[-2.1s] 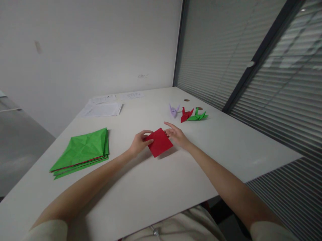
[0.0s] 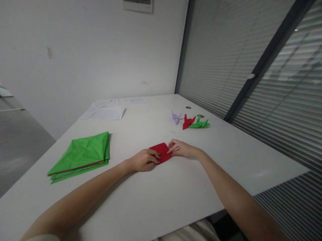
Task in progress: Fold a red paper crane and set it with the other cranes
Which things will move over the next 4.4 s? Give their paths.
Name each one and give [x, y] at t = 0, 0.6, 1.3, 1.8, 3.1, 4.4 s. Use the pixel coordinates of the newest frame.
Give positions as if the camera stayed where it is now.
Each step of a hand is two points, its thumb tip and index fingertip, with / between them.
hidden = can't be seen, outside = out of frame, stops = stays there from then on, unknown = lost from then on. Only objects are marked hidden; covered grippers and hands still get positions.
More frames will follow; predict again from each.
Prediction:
right hand: [170, 155]/[168, 154] [165, 149]/[167, 150] stops

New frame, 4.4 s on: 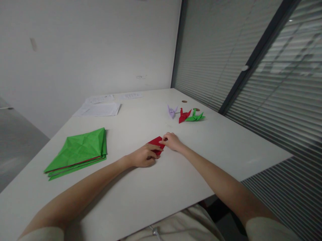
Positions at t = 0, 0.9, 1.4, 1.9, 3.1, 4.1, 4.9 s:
folded red paper: [157, 144] [158, 144] [159, 143] [161, 143] [162, 146] [162, 150] [161, 150]
left hand: [154, 159]/[158, 162] [154, 160]/[161, 159] [158, 161]/[164, 152] [162, 160]/[161, 150] [159, 160]/[160, 151] [159, 157]/[160, 146] [159, 157]/[159, 147]
right hand: [159, 142]/[162, 143] [163, 138]/[167, 137] [167, 135]/[164, 134] [162, 144]/[161, 146] [162, 142]/[157, 140] [160, 147]/[157, 149] unknown

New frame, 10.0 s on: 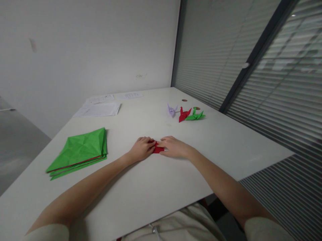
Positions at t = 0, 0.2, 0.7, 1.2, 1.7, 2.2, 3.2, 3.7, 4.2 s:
folded red paper: [157, 147] [158, 146] [157, 147] [157, 145] [158, 142] [159, 143] [160, 141] [156, 138] [157, 143]
left hand: [154, 148]/[157, 144] [154, 148]/[157, 143] [153, 152]/[159, 143] [154, 148]/[158, 143] [157, 148]/[157, 145] [155, 142]/[153, 146] [150, 135]/[148, 139] [158, 142]/[158, 140] [154, 147]/[156, 143]

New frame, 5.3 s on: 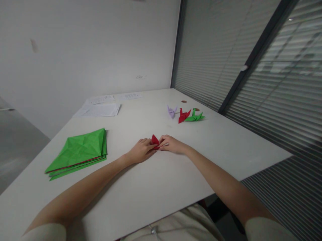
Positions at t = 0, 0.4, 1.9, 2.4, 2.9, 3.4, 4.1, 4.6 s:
left hand: [156, 152]/[159, 146] [153, 147]/[154, 147] [151, 146]/[156, 139] [151, 145]/[155, 140] [152, 147]/[156, 145] [152, 147]/[156, 145] [151, 147]/[156, 145] [153, 152]/[157, 142]
right hand: [159, 150]/[157, 149] [159, 147]/[159, 147] [157, 143]/[160, 145] [158, 143]/[160, 145] [157, 144]/[162, 145] [157, 141]/[163, 142] [161, 145]/[162, 141] [156, 145]/[154, 146]

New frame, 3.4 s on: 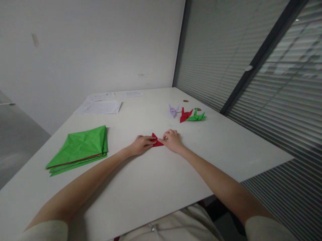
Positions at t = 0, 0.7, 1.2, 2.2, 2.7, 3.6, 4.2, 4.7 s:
left hand: [153, 145]/[157, 143] [152, 146]/[157, 144] [154, 150]/[158, 141] [157, 139]/[155, 141] [157, 138]/[153, 138] [156, 147]/[158, 141] [155, 147]/[157, 139] [155, 148]/[155, 147]
right hand: [158, 140]/[164, 141] [162, 143]/[163, 140] [157, 144]/[155, 144] [158, 140]/[159, 142] [160, 134]/[161, 136] [160, 142]/[160, 142] [159, 143]/[157, 140] [159, 146]/[156, 144]

